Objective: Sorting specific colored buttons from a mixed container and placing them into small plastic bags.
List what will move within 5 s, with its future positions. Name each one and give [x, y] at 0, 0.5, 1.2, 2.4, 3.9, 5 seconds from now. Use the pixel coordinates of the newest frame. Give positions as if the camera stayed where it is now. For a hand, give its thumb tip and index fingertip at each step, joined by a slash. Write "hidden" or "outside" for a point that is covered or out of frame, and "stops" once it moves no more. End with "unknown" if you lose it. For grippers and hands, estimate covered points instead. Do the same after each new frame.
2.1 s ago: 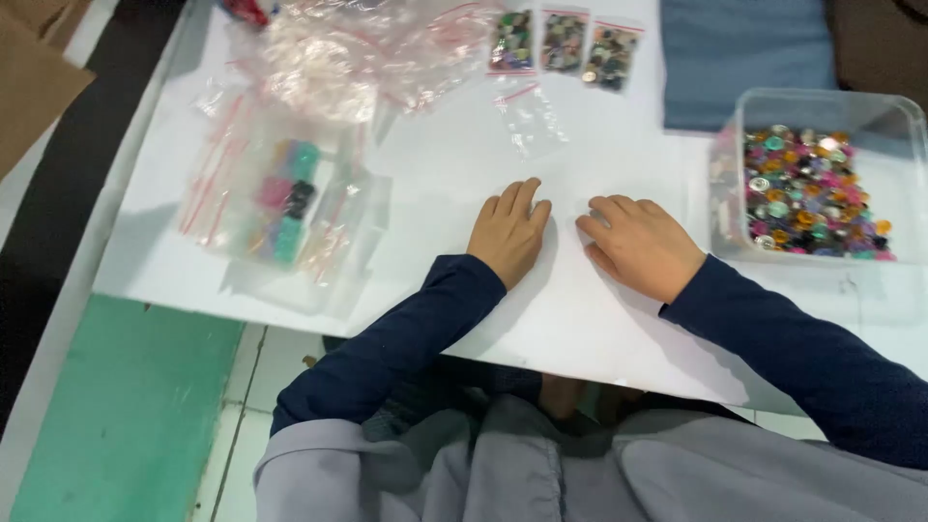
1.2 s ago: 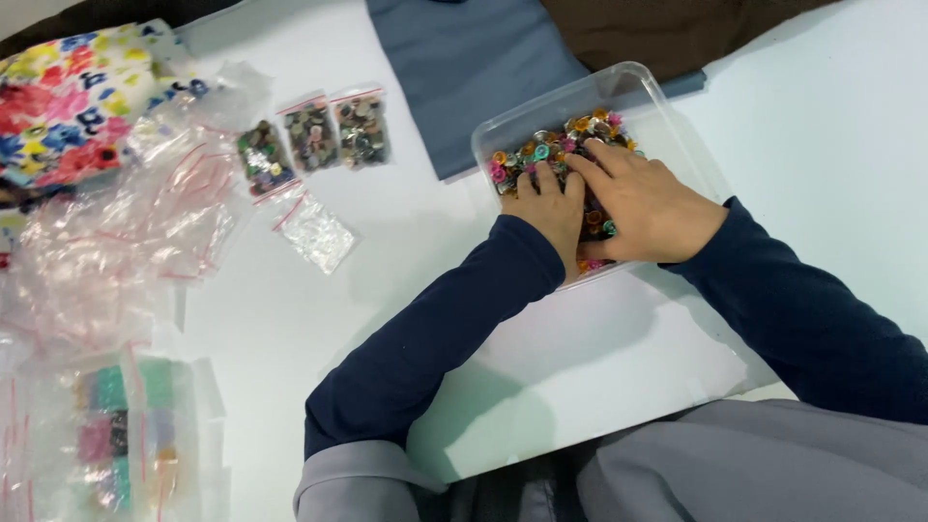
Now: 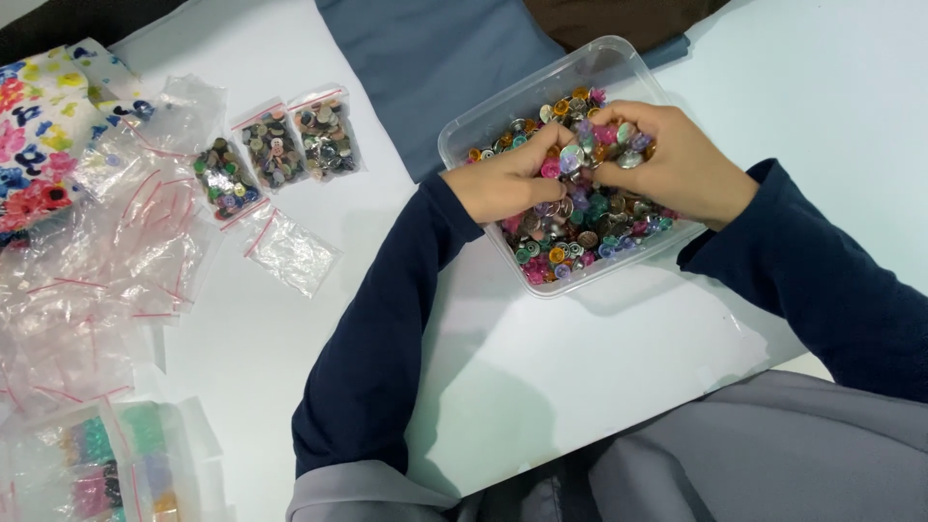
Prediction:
handful of mixed buttons: [606, 145] [614, 136] [614, 134] [608, 125] [601, 138] hidden
left hand: [558, 190]/[573, 167] [577, 206]/[586, 167] [577, 152]/[601, 150] [601, 198]/[576, 199] [584, 132]/[580, 173] [600, 169]/[589, 207]
right hand: [593, 168]/[579, 135] [597, 171]/[572, 120] [602, 150]/[591, 121] [603, 131]/[580, 110] [600, 142]/[579, 125] [589, 161]/[580, 146]

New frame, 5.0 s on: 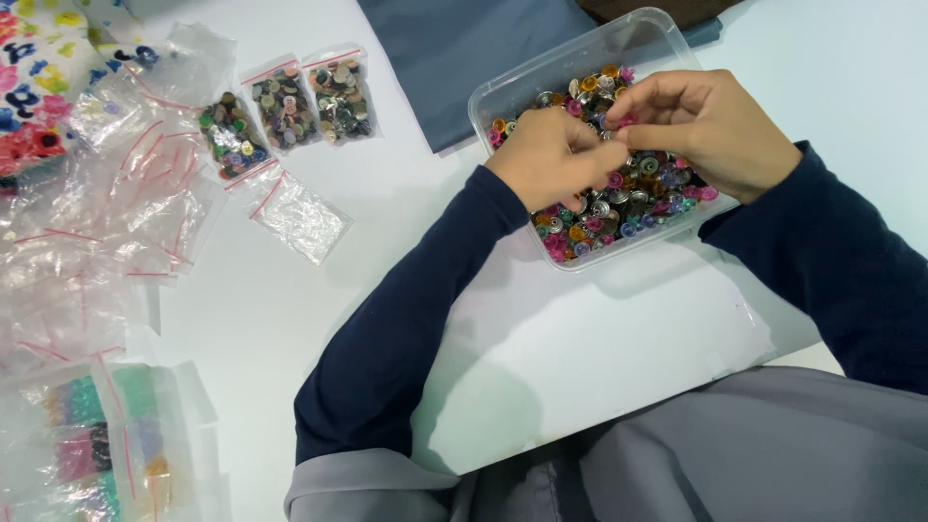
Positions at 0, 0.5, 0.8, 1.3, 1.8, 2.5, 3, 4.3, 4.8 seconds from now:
pink button: [615, 136] [596, 152] [444, 174] [420, 207] [403, 231] [406, 228] [407, 229] [396, 237] [396, 237]
pink button: [624, 125] [606, 119] [569, 120] [493, 179] [439, 221] stops
left hand: [628, 145]/[612, 186] [611, 152]/[583, 168] [436, 174]/[451, 167] [403, 228]/[405, 213] [411, 231]/[403, 223] [410, 235]/[409, 217] [412, 234]/[409, 218] [585, 208]/[571, 158] [564, 166]/[557, 146]
right hand: [616, 139]/[608, 122] [608, 127]/[597, 112] [569, 125]/[577, 111] [417, 216]/[431, 210] [427, 224]/[438, 213] [438, 220]/[437, 211] [437, 219]/[435, 207] [587, 207]/[581, 155] [588, 174]/[574, 134]

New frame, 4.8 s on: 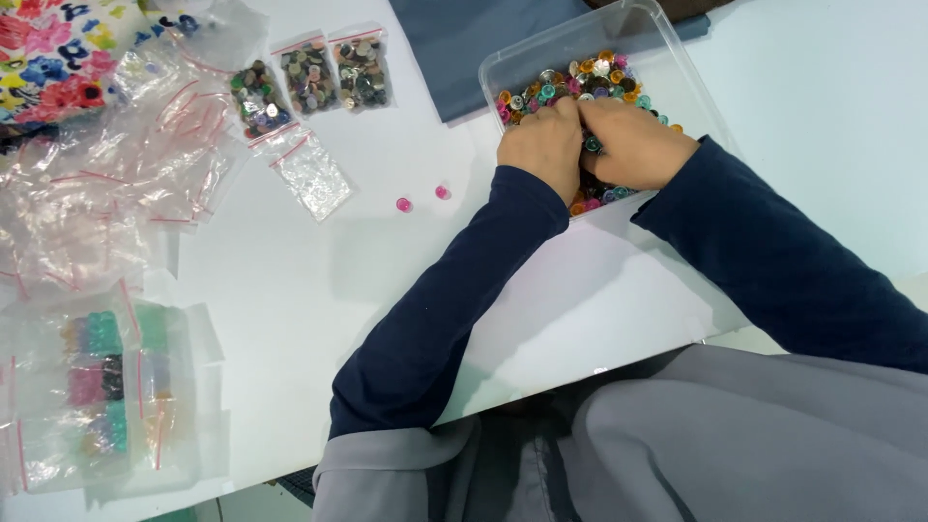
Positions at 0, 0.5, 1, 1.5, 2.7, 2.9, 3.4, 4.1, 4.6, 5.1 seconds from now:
pink button: [442, 191] [442, 191] [442, 191] hidden hidden hidden hidden [415, 175] [424, 203] [453, 213]
left hand: [563, 150]/[557, 129] [547, 138]/[580, 88] [565, 113]/[570, 112] [534, 124]/[562, 100] [557, 111]/[579, 104] [558, 109]/[563, 116] [521, 63]/[516, 61] [364, 188]/[354, 176] [381, 208]/[372, 192] [371, 214]/[371, 208]
right hand: [584, 154]/[573, 119] [582, 148]/[579, 112] [604, 120]/[576, 97] [595, 116]/[576, 103] [576, 130]/[555, 113] [573, 124]/[563, 119] [570, 72]/[547, 37] [385, 190]/[380, 185] [371, 199]/[383, 187] [379, 208]/[384, 195]

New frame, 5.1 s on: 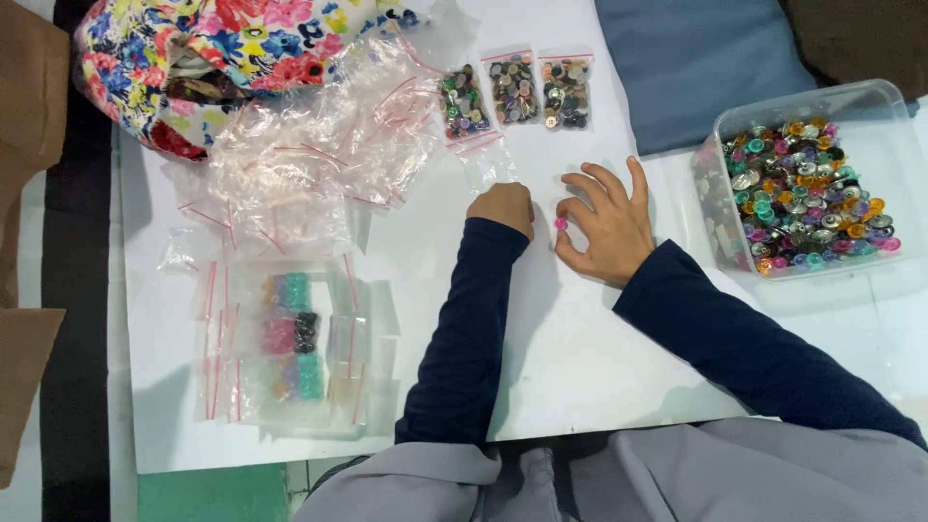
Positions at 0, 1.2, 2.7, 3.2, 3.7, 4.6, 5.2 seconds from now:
pink button: [561, 223] [589, 226] stops
left hand: [525, 225]/[526, 219] [519, 235]/[516, 222] [767, 246]/[771, 209] [740, 238]/[747, 190] [736, 188]/[785, 155] [821, 157]/[823, 156] [751, 180]/[772, 155]
right hand: [556, 228]/[563, 217] [590, 199]/[574, 174] [779, 255]/[773, 193] [764, 240]/[764, 184] [820, 198]/[792, 168] [794, 180]/[793, 178] [819, 161]/[809, 140]

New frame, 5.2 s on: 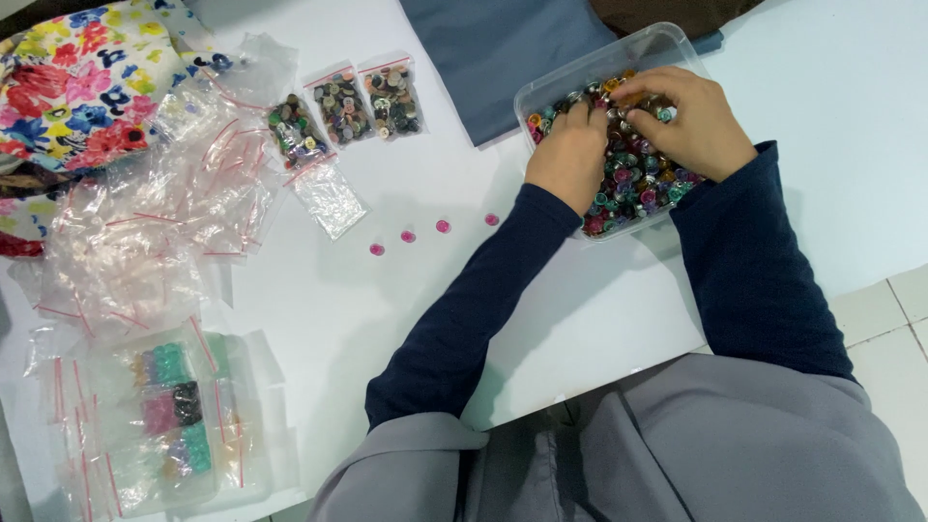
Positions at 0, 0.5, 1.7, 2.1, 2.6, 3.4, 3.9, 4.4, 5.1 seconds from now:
pink button: hidden hidden [468, 224] hidden hidden [457, 248] hidden hidden [451, 243]
pink button: hidden hidden [492, 174] [489, 223] [497, 230] [496, 221] stops
left hand: [590, 144]/[599, 117] [579, 147]/[591, 149] [465, 203]/[446, 181] [457, 258]/[455, 249] [452, 248]/[452, 226] [467, 247]/[460, 226] [461, 251]/[468, 227] [459, 248]/[465, 226] [583, 189]/[593, 121]
right hand: [630, 114]/[614, 97] [617, 155]/[604, 136] [483, 182]/[491, 169] [483, 228]/[488, 219] [489, 233]/[494, 221] [495, 226]/[476, 212] [494, 224]/[477, 208] [494, 225]/[478, 207] [629, 204]/[630, 128]

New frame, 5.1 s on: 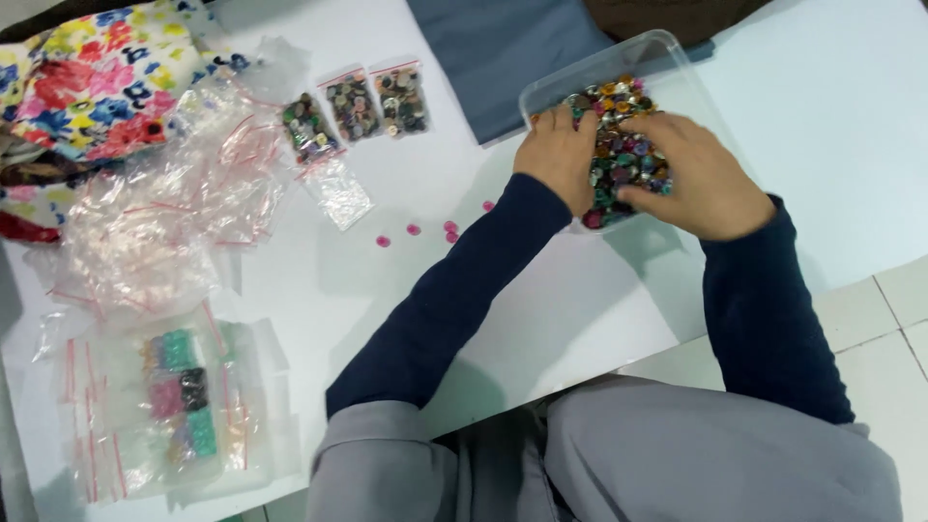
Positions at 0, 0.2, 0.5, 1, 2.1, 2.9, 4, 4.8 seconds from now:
left hand: [578, 187]/[588, 121] [594, 196]/[579, 121] [588, 172]/[578, 129] [582, 156]/[588, 135] [620, 100]/[627, 83] [606, 109]/[619, 89] [611, 116]/[622, 97] [611, 120]/[623, 99]
right hand: [621, 196]/[622, 125] [615, 210]/[617, 127] [609, 208]/[603, 134] [616, 183]/[612, 147] [623, 127]/[605, 101] [639, 129]/[622, 92] [617, 173]/[617, 162] [596, 182]/[606, 169]

